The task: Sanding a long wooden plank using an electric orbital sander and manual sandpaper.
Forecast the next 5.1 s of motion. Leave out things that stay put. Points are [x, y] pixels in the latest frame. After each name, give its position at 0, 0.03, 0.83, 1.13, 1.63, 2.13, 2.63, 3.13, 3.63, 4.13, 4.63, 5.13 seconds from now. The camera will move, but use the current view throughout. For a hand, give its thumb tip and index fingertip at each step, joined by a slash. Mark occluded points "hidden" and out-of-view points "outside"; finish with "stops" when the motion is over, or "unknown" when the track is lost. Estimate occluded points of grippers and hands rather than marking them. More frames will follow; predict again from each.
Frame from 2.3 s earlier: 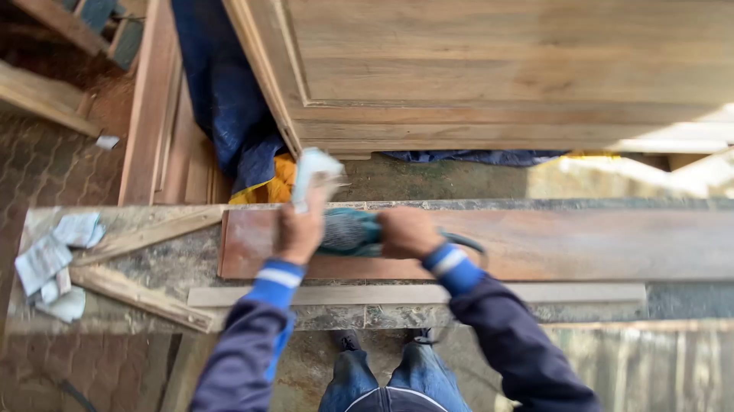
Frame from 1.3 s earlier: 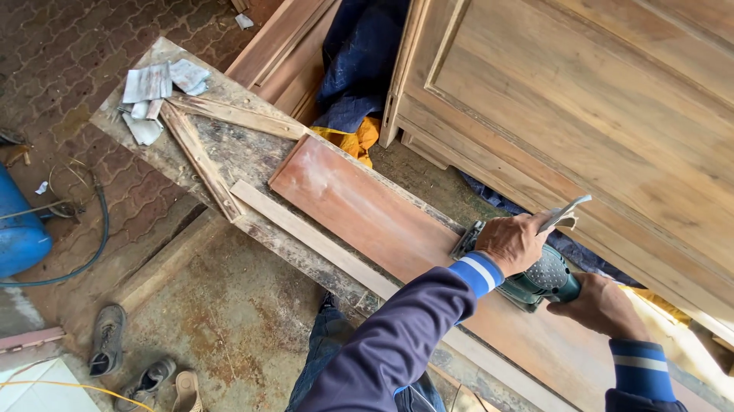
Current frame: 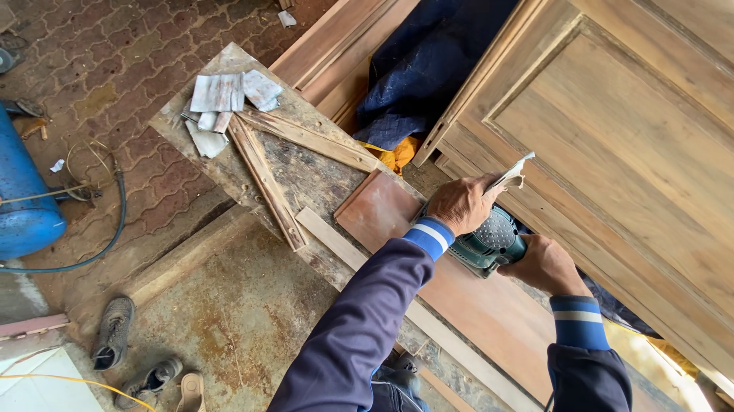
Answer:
teal electric orbital sander: [486, 238] [484, 235] [403, 188] [386, 192] [438, 255] [557, 367] [558, 383] [466, 298] [373, 226] [393, 250] [409, 281] [336, 212]
folded white sandpaper sheet: [510, 174] [506, 171] [415, 119] [395, 123] [463, 187] [610, 318] [606, 334] [494, 237] [383, 158] [411, 182] [426, 216] [341, 143]
left hand: [498, 187]/[504, 176] [495, 184]/[499, 175] [406, 134]/[411, 128] [390, 132]/[394, 127] [452, 200]/[458, 183] [582, 335]/[594, 305] [571, 351]/[590, 321] [479, 252]/[487, 231] [374, 172]/[378, 166] [394, 197]/[405, 177] [413, 231]/[421, 213] [333, 155]/[335, 155]
right hand: [500, 270]/[509, 252] [497, 267]/[506, 250] [419, 220]/[430, 203] [404, 224]/[413, 209] [447, 284]/[461, 274] [562, 406]/[577, 391] outside/[580, 407] [477, 330]/[489, 312] [386, 254]/[401, 242] [405, 282]/[418, 264] [418, 311]/[435, 296] [349, 243]/[364, 227]

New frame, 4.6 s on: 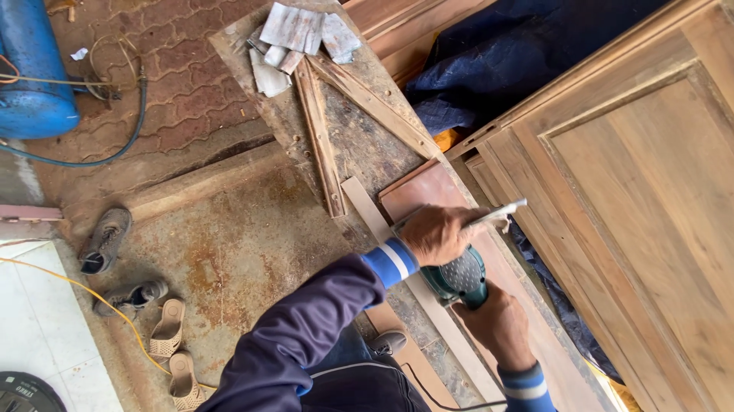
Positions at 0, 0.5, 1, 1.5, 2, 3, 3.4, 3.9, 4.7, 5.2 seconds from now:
teal electric orbital sander: [455, 272] [399, 186] [439, 238] [506, 349] [506, 311] [415, 191] [456, 224] [498, 272] [458, 186] [465, 197]
folded white sandpaper sheet: [497, 215] [428, 119] [481, 175] [561, 302] [556, 256] [442, 117] [497, 154] [554, 212] [498, 111] [505, 127]
left hand: [481, 226]/[491, 210] [419, 129]/[415, 129] [463, 187]/[471, 172] [531, 311]/[563, 284] [535, 273]/[558, 245] [428, 133]/[429, 126] [479, 170]/[475, 162] [536, 226]/[543, 210] [478, 130]/[495, 114] [481, 144]/[503, 130]
right hand: [453, 303]/[471, 293] [404, 220]/[421, 209] [437, 269]/[456, 258] [501, 385]/[516, 374] [505, 345]/[521, 334] [424, 224]/[439, 210] [458, 258]/[478, 248] [496, 305]/[512, 303] [464, 223]/[477, 215] [469, 234]/[482, 220]

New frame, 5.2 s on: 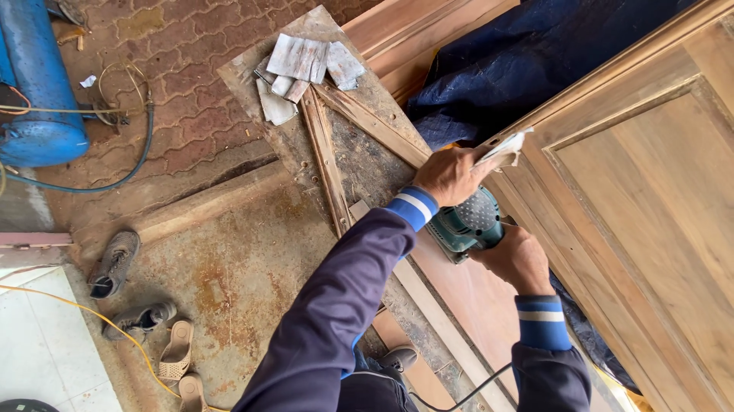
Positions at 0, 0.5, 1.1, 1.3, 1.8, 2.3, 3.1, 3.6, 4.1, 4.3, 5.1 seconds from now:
teal electric orbital sander: [467, 217] [481, 222] [441, 243] [458, 267] [544, 378] outside [512, 270] [474, 208] [474, 204] [467, 206] [525, 307]
folded white sandpaper sheet: [505, 149] [524, 156] [471, 179] [492, 207] [606, 339] [679, 381] [556, 210] [510, 140] [508, 135] [501, 136] [580, 252]
left hand: [481, 166]/[503, 152] [507, 168]/[518, 158] [461, 188]/[459, 185] [478, 219]/[484, 209] [580, 346]/[606, 328] [650, 391]/[667, 365] [534, 224]/[551, 208] [491, 155]/[510, 141] [485, 154]/[510, 138] [488, 153]/[497, 141] [567, 264]/[574, 248]
right hand: [471, 254]/[484, 239] [484, 259]/[496, 250] [448, 279]/[461, 261] [463, 304]/[475, 287] outside/[555, 397] outside [514, 303]/[529, 292] [482, 245]/[494, 238] [480, 241]/[491, 228] [475, 244]/[487, 228] [526, 344]/[544, 340]

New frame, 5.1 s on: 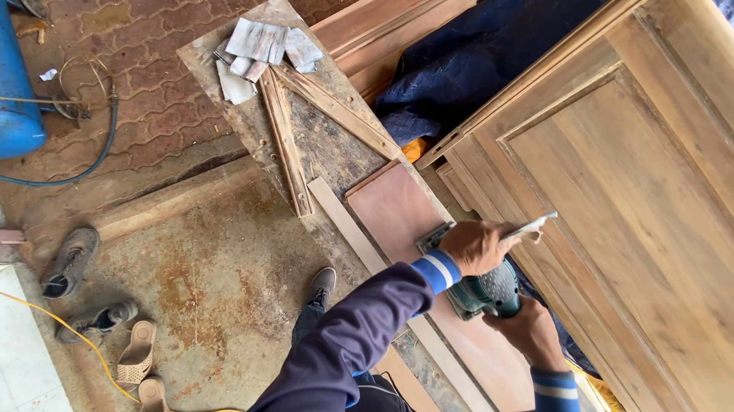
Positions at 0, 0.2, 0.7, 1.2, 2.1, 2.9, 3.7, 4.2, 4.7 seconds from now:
teal electric orbital sander: [484, 283] [493, 299] [476, 264] [441, 195] [429, 194] [422, 205] [392, 206] [443, 246] [504, 325]
folded white sandpaper sheet: [529, 228] [541, 246] [516, 207] [472, 127] [451, 125] [450, 142] [415, 143] [489, 187] [568, 283]
left hand: [517, 239]/[524, 225] [527, 255]/[536, 243] [500, 220]/[510, 205] [457, 142]/[469, 132] [437, 140]/[451, 127] [435, 155]/[441, 149] [406, 153]/[409, 151] [473, 200]/[487, 183] [551, 291]/[553, 282]
right hand: [486, 319]/[504, 315] [493, 335]/[510, 331] [477, 299]/[494, 292] [447, 230]/[461, 221] [437, 227]/[451, 214] [424, 238]/[441, 226] [399, 237]/[413, 226] [439, 279]/[455, 275] [500, 359]/[511, 359]

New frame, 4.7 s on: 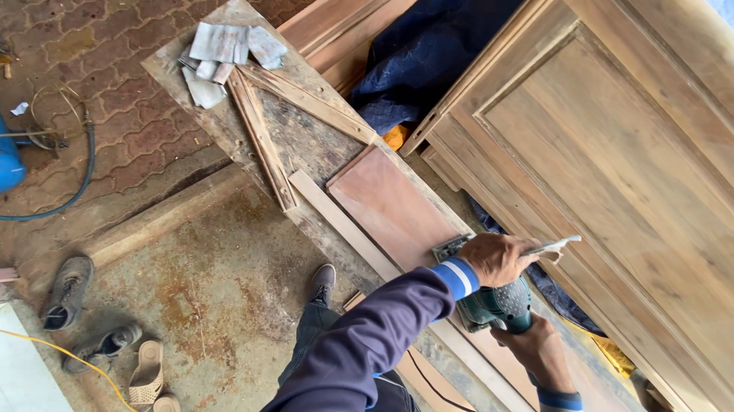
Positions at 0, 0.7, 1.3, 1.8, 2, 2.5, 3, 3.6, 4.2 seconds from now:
teal electric orbital sander: [495, 296] [494, 336] [395, 238] [371, 185] [387, 178] [420, 175] [418, 178] [499, 279] [565, 368]
folded white sandpaper sheet: [550, 247] [536, 284] [413, 173] [382, 111] [403, 106] [449, 105] [443, 107] [547, 220] [619, 321]
left hand: [536, 257]/[537, 249] [514, 299]/[532, 271] [401, 189]/[410, 174] [371, 132]/[381, 119] [393, 125]/[402, 114] [430, 126]/[447, 107] [429, 126]/[443, 113] [532, 232]/[532, 221] [598, 335]/[604, 313]
right hand: [496, 331]/[507, 330] [495, 367]/[509, 357] [400, 267]/[416, 253] [380, 214]/[394, 197] [394, 210]/[410, 195] [425, 208]/[438, 201] [424, 209]/[436, 200] [502, 311]/[516, 309] [566, 402]/[580, 394]

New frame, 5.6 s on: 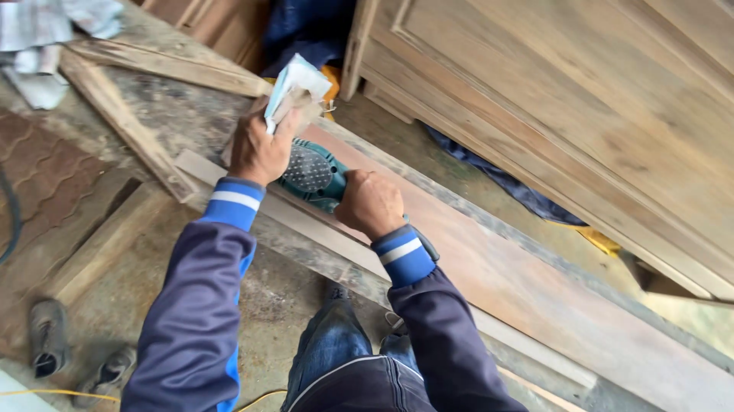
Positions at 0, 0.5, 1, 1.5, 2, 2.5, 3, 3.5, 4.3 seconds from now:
teal electric orbital sander: [307, 173] [465, 243] [609, 315] [609, 312] [496, 250] [416, 187] [332, 135] [292, 120] [486, 230]
folded white sandpaper sheet: [296, 92] [481, 164] [686, 279] [675, 268] [536, 190] [442, 107] [337, 47] [284, 24] [528, 158]
left hand: [300, 111]/[295, 106] [480, 183]/[458, 192] [659, 285]/[657, 275] [643, 284]/[650, 266] [525, 208]/[522, 191] [426, 133]/[432, 113] [328, 66]/[330, 52] [280, 44]/[278, 46] [515, 177]/[517, 159]
right hand: [346, 200]/[349, 189] [482, 273]/[494, 257] [620, 340]/[625, 331] [617, 336]/[626, 317] [509, 273]/[519, 258] [430, 218]/[442, 196] [355, 167]/[365, 145] [317, 152]/[333, 137] [496, 256]/[504, 246]

